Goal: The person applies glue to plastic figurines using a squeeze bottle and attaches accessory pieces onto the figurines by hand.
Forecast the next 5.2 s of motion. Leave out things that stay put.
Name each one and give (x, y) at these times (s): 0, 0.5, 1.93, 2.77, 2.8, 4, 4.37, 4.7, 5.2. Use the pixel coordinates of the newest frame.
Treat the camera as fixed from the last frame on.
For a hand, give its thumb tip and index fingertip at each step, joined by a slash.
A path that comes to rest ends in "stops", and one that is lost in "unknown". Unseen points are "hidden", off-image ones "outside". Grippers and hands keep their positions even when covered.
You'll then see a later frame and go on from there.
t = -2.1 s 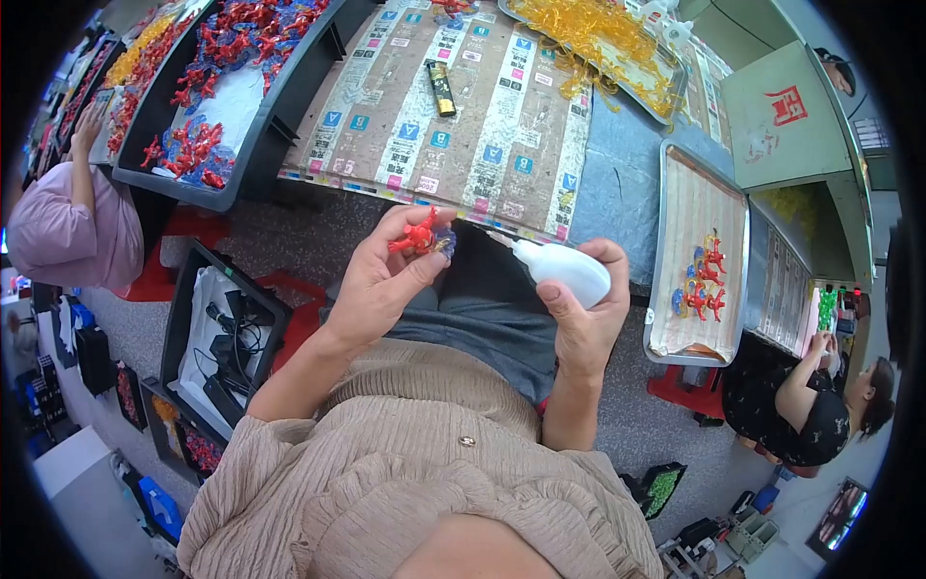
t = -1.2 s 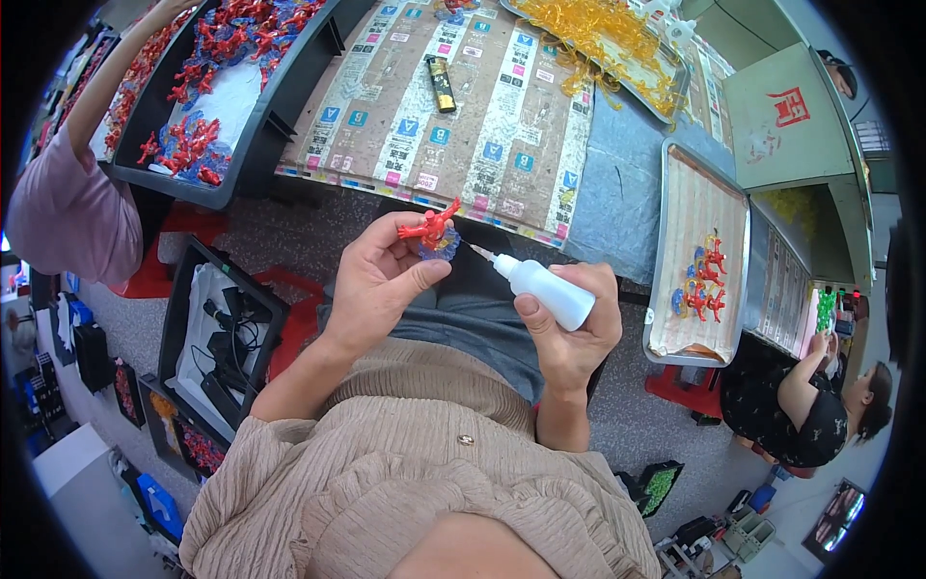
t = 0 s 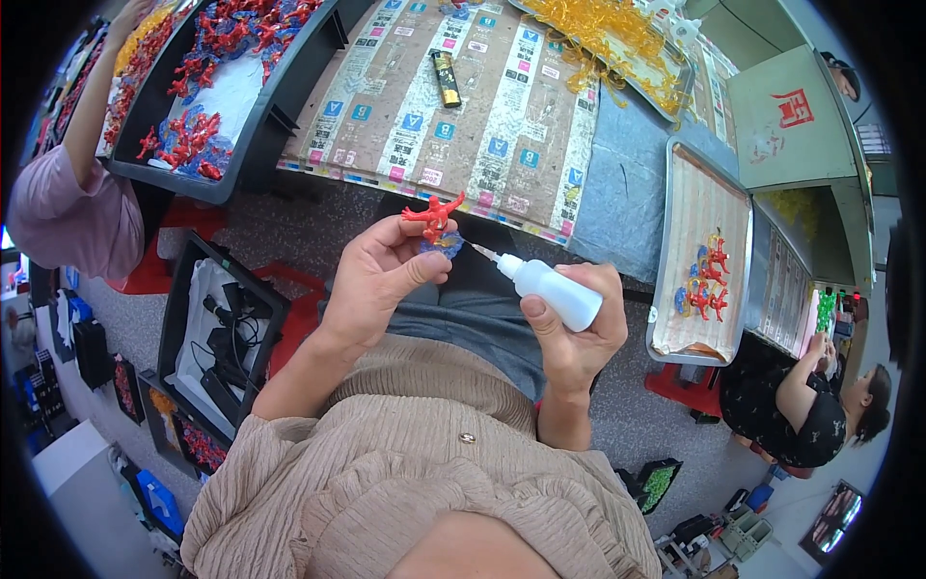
red figurine with blue base: (437, 226) (455, 232) (448, 240) (437, 235) (436, 234) (459, 245) (461, 240) (471, 232) (483, 249)
white glue squeeze bottle: (557, 292) (552, 294) (549, 294) (508, 143) stops
translucent yellow accessory piece: hidden hidden hidden hidden hidden (621, 122) (607, 136) (511, 228) (487, 248)
left hand: (444, 259)/(443, 216) (443, 256)/(455, 243) (452, 276)/(438, 243) (421, 251)/(430, 236) (420, 251)/(429, 235) (438, 259)/(452, 248) (440, 255)/(456, 242) (449, 258)/(464, 229) (464, 279)/(474, 246)
right hand: (517, 300)/(561, 271) (514, 298)/(557, 272) (512, 296)/(554, 270) (527, 156)/(541, 125) (539, 153)/(551, 122) (625, 146)/(615, 138) (612, 163)/(610, 151) (526, 261)/(523, 239) (504, 279)/(506, 253)

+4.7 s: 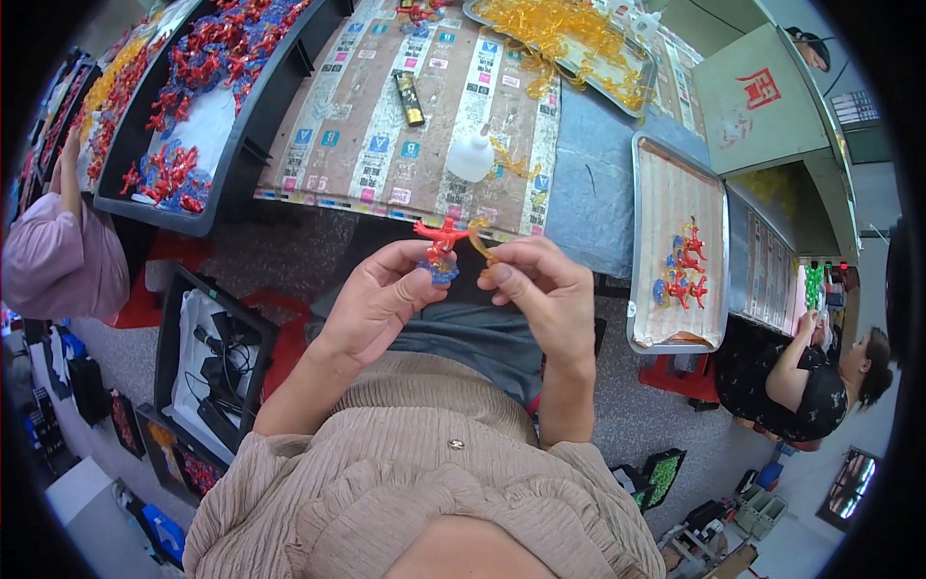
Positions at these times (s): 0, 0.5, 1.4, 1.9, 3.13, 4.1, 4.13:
red figurine with blue base: (441, 248) (454, 263) (456, 264) (467, 267) (460, 273) (470, 264) (470, 264)
translucent yellow accessory piece: (479, 240) (459, 261) (443, 267) (451, 269) (452, 276) (479, 277) (479, 277)
left hand: (422, 274)/(435, 245) (438, 293)/(446, 261) (445, 287)/(449, 276) (457, 297)/(463, 273) (459, 296)/(460, 280) (465, 296)/(453, 286) (464, 296)/(452, 286)
right hand: (496, 271)/(491, 250) (477, 289)/(477, 265) (473, 287)/(471, 270) (477, 293)/(483, 277) (469, 300)/(476, 292) (468, 287)/(483, 286) (468, 285)/(482, 286)

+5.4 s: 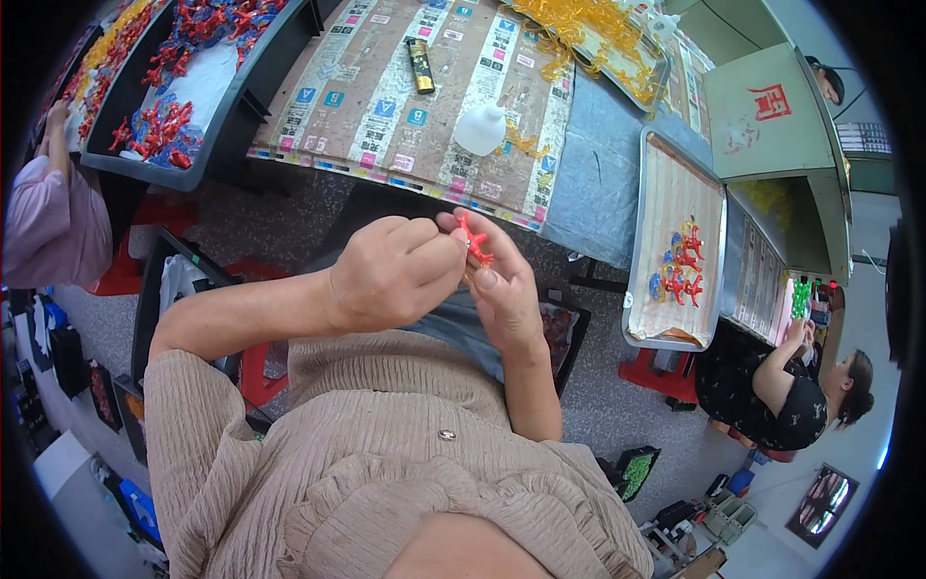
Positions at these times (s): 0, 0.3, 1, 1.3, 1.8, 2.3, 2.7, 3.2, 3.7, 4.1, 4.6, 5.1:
red figurine with blue base: (472, 248) (480, 252) (482, 249) (480, 251) (475, 287) (475, 311) (487, 308) (508, 281) (531, 253) (532, 248) (535, 253) (575, 254)
translucent yellow accessory piece: hidden (476, 284) (478, 283) (475, 284) (468, 311) (465, 337) (476, 331) (496, 296) (517, 235) (518, 233) (521, 238) (563, 241)
left hand: (439, 275)/(447, 259) (440, 279)/(458, 263) (448, 276)/(464, 260) (443, 281)/(459, 264) (460, 313)/(474, 299) (461, 335)/(481, 321) (469, 332)/(492, 317) (489, 299)/(512, 273) (514, 261)/(529, 245) (515, 241)/(533, 243) (525, 244)/(530, 255) (552, 257)/(560, 258)
right hand: (476, 263)/(463, 220) (498, 284)/(439, 235) (502, 278)/(444, 232) (496, 278)/(443, 234) (488, 311)/(446, 271) (491, 330)/(453, 299) (501, 333)/(467, 297) (518, 308)/(486, 265) (534, 288)/(535, 271) (531, 281)/(536, 269) (539, 276)/(536, 278) (581, 281)/(585, 280)

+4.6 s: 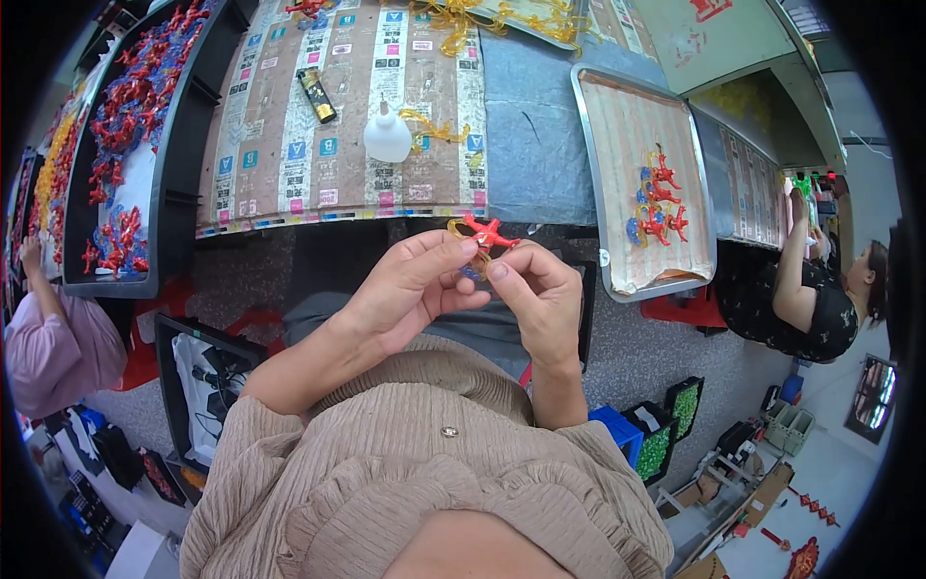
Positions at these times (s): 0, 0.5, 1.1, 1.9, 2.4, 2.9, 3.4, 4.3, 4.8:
red figurine with blue base: (482, 245) (525, 232) (659, 220) (645, 207) stops
translucent yellow accessory piece: (462, 234) (508, 223) hidden hidden hidden hidden hidden hidden hidden
red figurine with blue base: hidden hidden hidden hidden (146, 152) (179, 173) (395, 220) (354, 221) (355, 228)
left hand: (466, 240)/(476, 249) (495, 246)/(511, 241) (285, 297)/(303, 251) (135, 200)/(135, 176) (138, 166)/(141, 141) (187, 187)/(194, 157) (381, 236)/(398, 203) (371, 265)/(348, 220) (377, 260)/(346, 221)
right hand: (493, 267)/(491, 269) (541, 258)/(545, 255) (658, 241)/(664, 234) (545, 247)/(549, 238) (521, 253)/(523, 243) (469, 252)/(467, 237) (408, 260)/(412, 215) (425, 178)/(442, 138) (383, 249)/(374, 227)

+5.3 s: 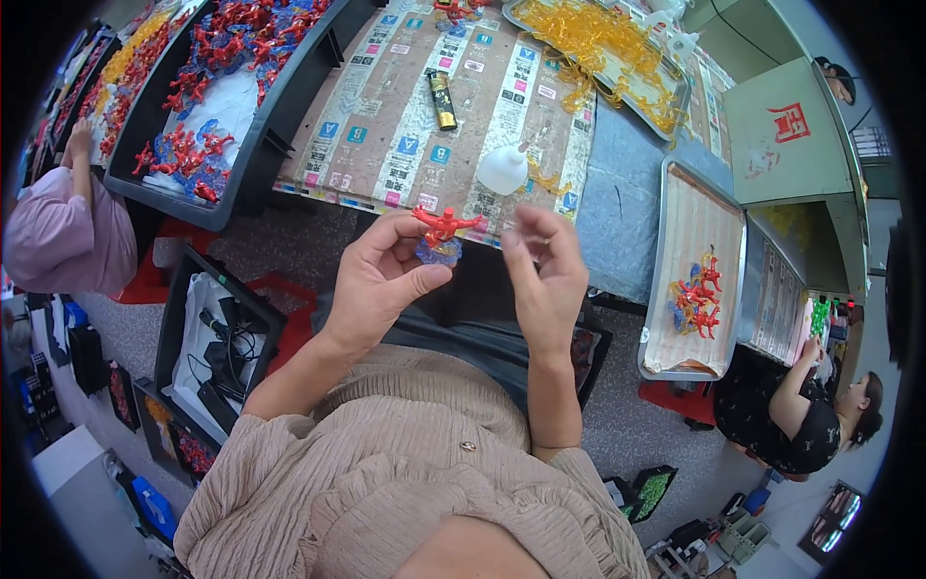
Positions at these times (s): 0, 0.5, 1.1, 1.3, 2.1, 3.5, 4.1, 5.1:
white glue squeeze bottle: (503, 168) (507, 174) (578, 297) (574, 308) (569, 308) (566, 314) (568, 316) (507, 208)
red figurine with blue base: (443, 234) (429, 224) (458, 222) (468, 226) (473, 233) (472, 244) (480, 243) (425, 225)
left hand: (446, 273)/(434, 227) (445, 263)/(426, 217) (468, 259)/(453, 216) (478, 267)/(466, 219) (482, 275)/(466, 229) (483, 280)/(465, 248) (463, 276)/(472, 241) (423, 263)/(419, 228)
right hand: (503, 240)/(513, 215) (490, 181)/(520, 154) (547, 300)/(584, 283) (536, 313)/(578, 291) (535, 314)/(572, 290) (527, 317)/(569, 294) (529, 317)/(576, 297) (490, 216)/(519, 192)

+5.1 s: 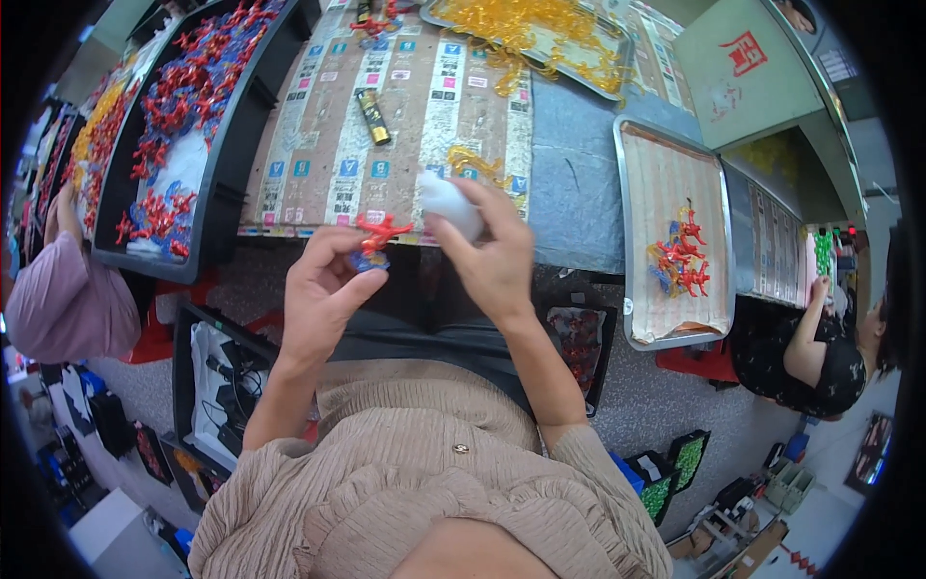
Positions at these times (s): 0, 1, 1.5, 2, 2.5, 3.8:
white glue squeeze bottle: (450, 207) (387, 173) stops
red figurine with blue base: (376, 240) (404, 245) (449, 253) (461, 267) (468, 272) (465, 275)
translucent yellow accessory piece: (489, 172) (502, 171) (483, 266) (472, 275) (461, 276) (453, 275)
left hand: (381, 277)/(371, 245) (400, 283)/(400, 243) (445, 294)/(438, 250) (456, 313)/(446, 271) (463, 314)/(453, 277) (473, 314)/(460, 286)
right hand: (437, 218)/(462, 188) (515, 198)/(516, 182) (484, 290)/(488, 270) (486, 296)/(483, 275) (484, 294)/(483, 274) (487, 297)/(489, 281)

